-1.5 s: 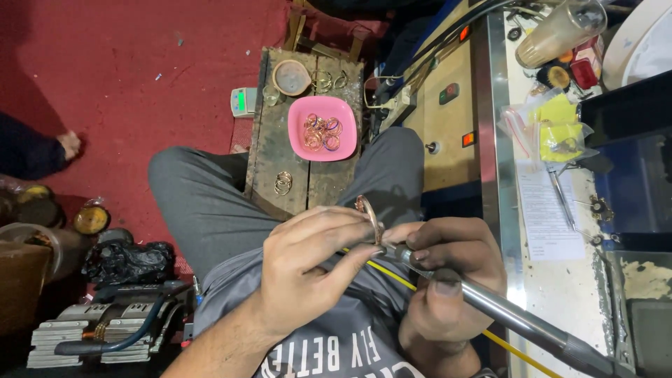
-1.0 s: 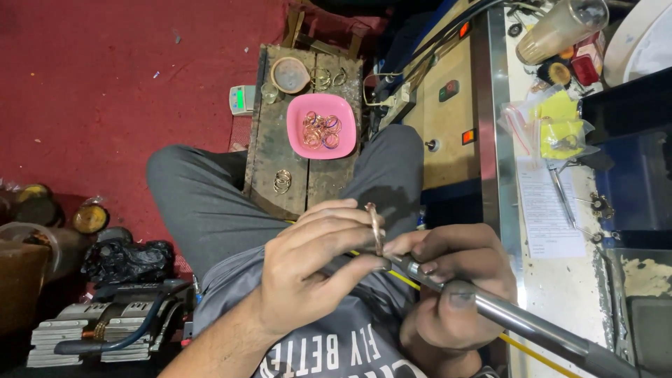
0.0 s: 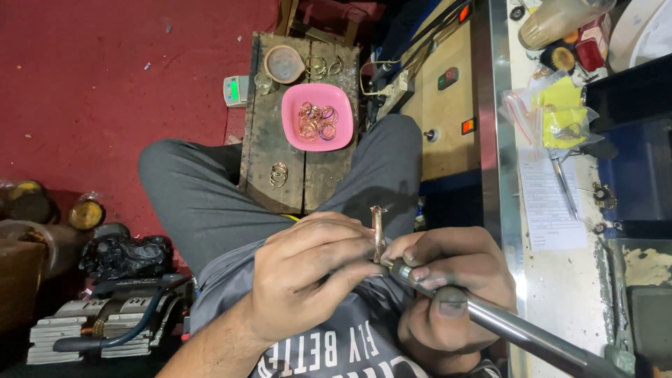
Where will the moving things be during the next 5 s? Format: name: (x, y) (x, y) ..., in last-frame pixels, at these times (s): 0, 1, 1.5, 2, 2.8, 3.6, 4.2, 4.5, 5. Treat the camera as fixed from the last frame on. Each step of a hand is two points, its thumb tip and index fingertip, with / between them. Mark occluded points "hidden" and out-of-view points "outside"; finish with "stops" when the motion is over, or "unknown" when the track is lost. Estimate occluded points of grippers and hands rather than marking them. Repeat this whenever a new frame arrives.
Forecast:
rose-gold bangle: (377, 233) (371, 233) (366, 234) (360, 233) (357, 229) (353, 229) (357, 230) (360, 230) (363, 230)
rotary tool handpiece: (496, 320) (495, 319) (491, 315) (486, 311) (481, 307) (476, 305) (480, 307) (483, 308) (485, 308)
left hand: (381, 265)/(375, 250) (388, 271)/(373, 254) (387, 269)/(370, 252) (382, 263)/(368, 250) (379, 255)/(364, 244) (376, 252)/(362, 245) (377, 259)/(364, 248) stops
right hand: (454, 292)/(423, 278) (457, 291)/(428, 280) (452, 287)/(424, 276) (443, 279)/(418, 274) (429, 278)/(409, 266) (426, 277)/(404, 263) (434, 277)/(412, 268) (440, 277)/(418, 270) (440, 279)/(418, 273)

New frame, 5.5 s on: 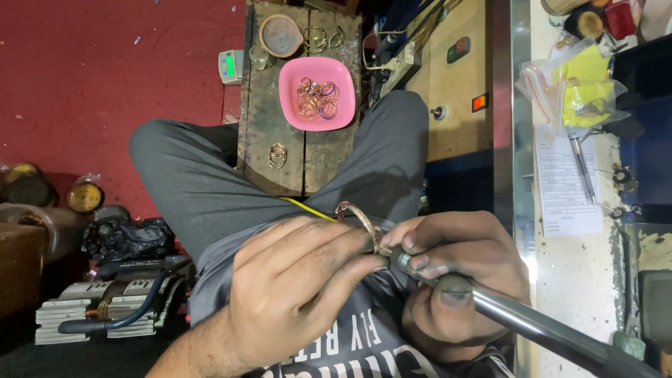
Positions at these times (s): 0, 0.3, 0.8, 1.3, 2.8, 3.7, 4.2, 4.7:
rose-gold bangle: (364, 222) (366, 221) (368, 222) (371, 223) (378, 230) (350, 248) stops
rotary tool handpiece: (500, 310) (500, 310) (502, 312) (505, 314) (510, 322) (506, 342) (506, 333) (505, 336)
left hand: (382, 261)/(367, 244) (380, 262)/(367, 245) (381, 263)/(369, 244) (384, 264)/(372, 245) (386, 269)/(370, 249) (383, 268)/(368, 265) stops
right hand: (453, 279)/(423, 266) (453, 281)/(424, 267) (454, 283)/(423, 268) (460, 285)/(428, 269) (465, 294)/(428, 279) (451, 319)/(433, 295) (467, 315)/(434, 291) (450, 313)/(432, 293)

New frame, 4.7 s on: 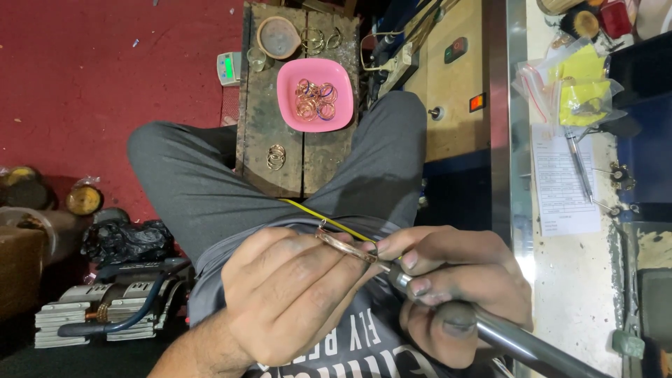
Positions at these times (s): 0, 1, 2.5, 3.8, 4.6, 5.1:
rose-gold bangle: (345, 247) (345, 240) (345, 238) (360, 239) stops
left hand: (379, 264)/(363, 261) (383, 259)/(364, 250) (380, 264)/(359, 251) (383, 280)/(362, 256) stops
right hand: (445, 310)/(428, 291) (456, 294)/(423, 278) (442, 300)/(420, 283) (464, 317)/(430, 296) (455, 319)/(428, 293) (465, 318)/(427, 293)

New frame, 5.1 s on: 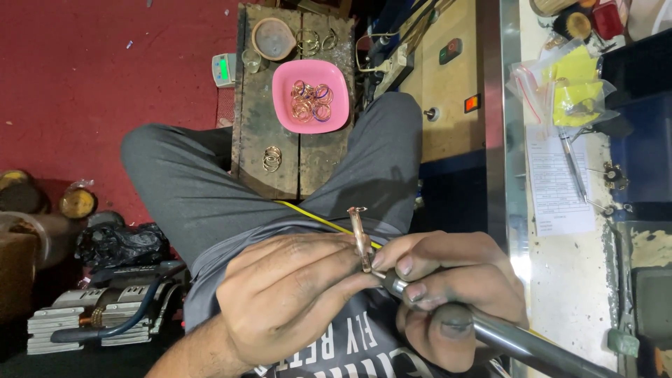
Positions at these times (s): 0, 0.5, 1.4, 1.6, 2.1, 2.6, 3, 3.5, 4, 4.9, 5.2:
rose-gold bangle: (360, 238) (360, 239) (337, 240) (336, 240) (341, 238) (346, 238) (350, 236) (342, 214) (374, 212) (363, 223) (360, 225)
rotary tool handpiece: (496, 334) (498, 334) (482, 327) (483, 328) (490, 325) (494, 323) (494, 322) (518, 318) (522, 309) (503, 330) (502, 334)
left hand: (378, 281)/(362, 256) (381, 282)/(362, 257) (366, 259)/(353, 255) (367, 260)/(351, 255) (373, 267)/(356, 258) (374, 272)/(357, 257) (375, 276)/(359, 255) (358, 251)/(350, 229) (365, 249)/(366, 223) (373, 260)/(366, 237) (373, 259)/(367, 240)
right hand: (461, 314)/(424, 290) (465, 316)/(424, 289) (433, 301)/(405, 281) (434, 300)/(403, 280) (441, 296)/(411, 280) (448, 296)/(415, 282) (448, 298)/(415, 284) (497, 302)/(470, 262) (500, 311)/(458, 253) (463, 307)/(420, 280) (459, 305)/(420, 284)

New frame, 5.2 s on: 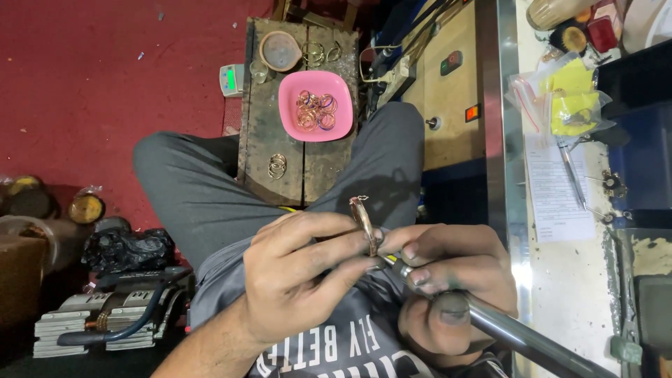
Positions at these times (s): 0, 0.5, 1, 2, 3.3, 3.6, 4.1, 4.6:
rose-gold bangle: (364, 225) (363, 231) (368, 235) (372, 240) (359, 241) (353, 241) stops
rotary tool handpiece: (498, 325) (498, 328) (496, 328) (497, 329) (493, 322) (491, 317) (490, 314) (484, 313)
left hand: (376, 258)/(370, 239) (376, 272)/(367, 242) (373, 270)/(367, 253) (376, 278)/(373, 253) (379, 280)/(370, 253) (380, 274)/(366, 255) (380, 271)/(365, 255) (374, 267)/(361, 251)
right hand: (457, 297)/(421, 281) (457, 301)/(421, 283) (455, 303)/(422, 286) (458, 306)/(426, 289) (454, 300)/(421, 286) (447, 293)/(416, 282) (449, 289)/(417, 276) (437, 285)/(408, 275)

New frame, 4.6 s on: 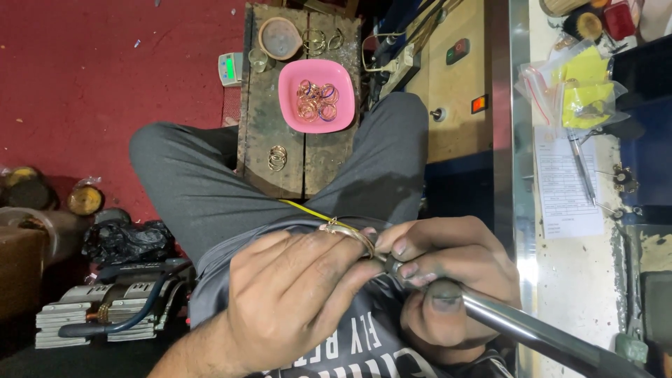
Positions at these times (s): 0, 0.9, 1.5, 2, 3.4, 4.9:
rose-gold bangle: (352, 234) (349, 233) (349, 233) (351, 232) (359, 235) (365, 236)
left hand: (377, 264)/(363, 248) (376, 258)/(363, 241) (378, 258)/(365, 241) (375, 265)/(363, 245) (378, 273)/(368, 249) (379, 278)/(370, 249)

